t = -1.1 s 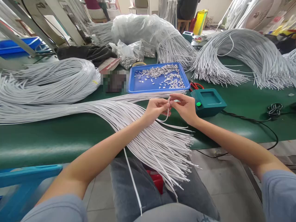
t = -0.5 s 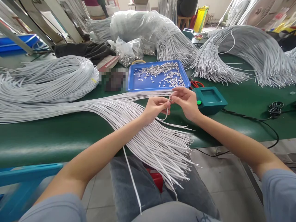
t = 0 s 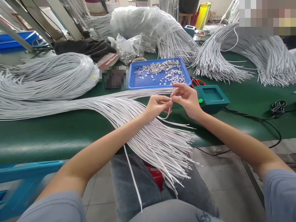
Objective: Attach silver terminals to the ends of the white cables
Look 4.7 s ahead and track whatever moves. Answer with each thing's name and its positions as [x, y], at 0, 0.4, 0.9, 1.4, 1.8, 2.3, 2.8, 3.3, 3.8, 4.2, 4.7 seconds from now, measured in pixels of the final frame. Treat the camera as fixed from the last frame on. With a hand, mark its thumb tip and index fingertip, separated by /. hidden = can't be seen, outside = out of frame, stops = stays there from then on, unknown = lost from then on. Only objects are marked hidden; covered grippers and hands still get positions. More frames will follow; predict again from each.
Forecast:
right hand: [171, 98]/[172, 86] [172, 98]/[173, 90] [174, 99]/[175, 92] [169, 97]/[172, 88] [175, 94]/[174, 89] [170, 98]/[172, 89] [171, 98]/[173, 93] [172, 95]/[175, 89] [172, 96]/[175, 90] [175, 93]/[170, 89] [170, 97]/[171, 89]

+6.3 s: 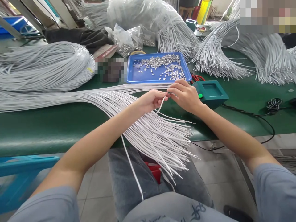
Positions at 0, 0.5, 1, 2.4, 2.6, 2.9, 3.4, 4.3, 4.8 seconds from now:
white cable: [161, 105] [166, 106] [167, 107] [167, 109] [166, 108] [169, 107] hidden hidden hidden
left hand: [170, 95]/[167, 96] [168, 93]/[169, 97] [174, 96]/[177, 89] [172, 98]/[171, 93] [170, 94]/[169, 89] [179, 99]/[178, 91] [170, 95]/[171, 100] [156, 89]/[158, 89] [156, 87]/[159, 88]
right hand: [169, 92]/[167, 96] [169, 92]/[173, 97] [182, 94]/[181, 89] [190, 84]/[186, 84] [191, 84]/[186, 83] [196, 76]/[185, 72] [159, 108]/[157, 111] stops

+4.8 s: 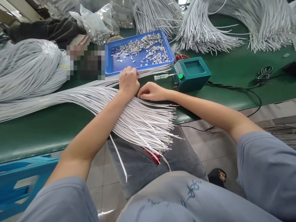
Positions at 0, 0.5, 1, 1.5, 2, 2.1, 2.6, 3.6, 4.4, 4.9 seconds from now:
left hand: [136, 75]/[140, 76] [162, 82]/[162, 82] [146, 82]/[148, 79] [146, 82]/[146, 83] [147, 83]/[146, 83] [148, 83]/[146, 83] [150, 84]/[146, 84] [148, 79]/[145, 81] [147, 78]/[146, 82] [146, 77]/[145, 80]
right hand: [142, 96]/[138, 100] [142, 86]/[140, 88] [146, 75]/[141, 63] [142, 78]/[141, 74] [144, 72]/[143, 72] [144, 74]/[143, 70] [145, 77]/[146, 73] [147, 76]/[144, 69] [148, 76]/[142, 63] [149, 72]/[144, 64]

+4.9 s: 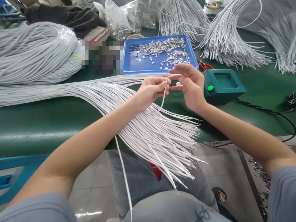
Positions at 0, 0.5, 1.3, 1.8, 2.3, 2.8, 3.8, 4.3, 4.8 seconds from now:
white cable: [163, 101] [164, 102] [164, 102] [165, 102] [165, 103] [163, 98] [165, 99] [167, 81] [169, 98]
left hand: [171, 82]/[170, 86] [175, 84]/[171, 89] [173, 83]/[170, 86] [175, 84]/[170, 86] [171, 87]/[169, 89] [173, 80]/[169, 82] [171, 84]/[171, 88] [165, 78]/[168, 82] [176, 88]/[179, 80]
right hand: [178, 77]/[176, 68] [171, 77]/[173, 68] [173, 77]/[172, 71] [169, 79]/[173, 70] [169, 83]/[173, 76] [172, 74]/[172, 62] [172, 77]/[171, 83] [170, 81]/[171, 82] [189, 86]/[186, 85]

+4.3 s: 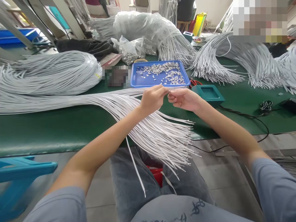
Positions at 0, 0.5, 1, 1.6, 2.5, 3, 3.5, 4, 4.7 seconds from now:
white cable: [167, 93] [168, 105] [168, 107] [167, 108] hidden hidden hidden hidden hidden
white cable: hidden hidden hidden hidden hidden hidden hidden [179, 105] [169, 109]
left hand: [165, 90]/[168, 93] [174, 97]/[176, 92] [174, 98]/[173, 94] [173, 99]/[173, 94] [187, 121]/[188, 122] [154, 93]/[153, 94] [156, 85]/[153, 87] [183, 105]/[175, 109] [176, 97]/[173, 98]
right hand: [169, 92]/[170, 93] [184, 96]/[182, 95] [185, 96]/[186, 97] [184, 88]/[181, 89] [159, 106]/[158, 111] [162, 112]/[157, 114] [160, 109]/[155, 111] [161, 109]/[161, 111] [172, 93]/[171, 86]

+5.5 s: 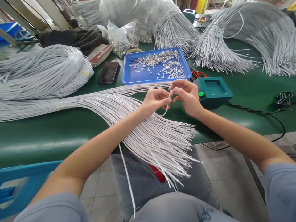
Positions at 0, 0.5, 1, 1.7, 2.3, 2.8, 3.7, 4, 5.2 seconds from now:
right hand: [173, 89]/[172, 84] [171, 91]/[171, 82] [174, 89]/[172, 80] [170, 92]/[169, 86] [170, 95]/[167, 89] [171, 94]/[169, 90] [171, 91]/[169, 80] [175, 88]/[172, 79] [171, 93]/[171, 85]

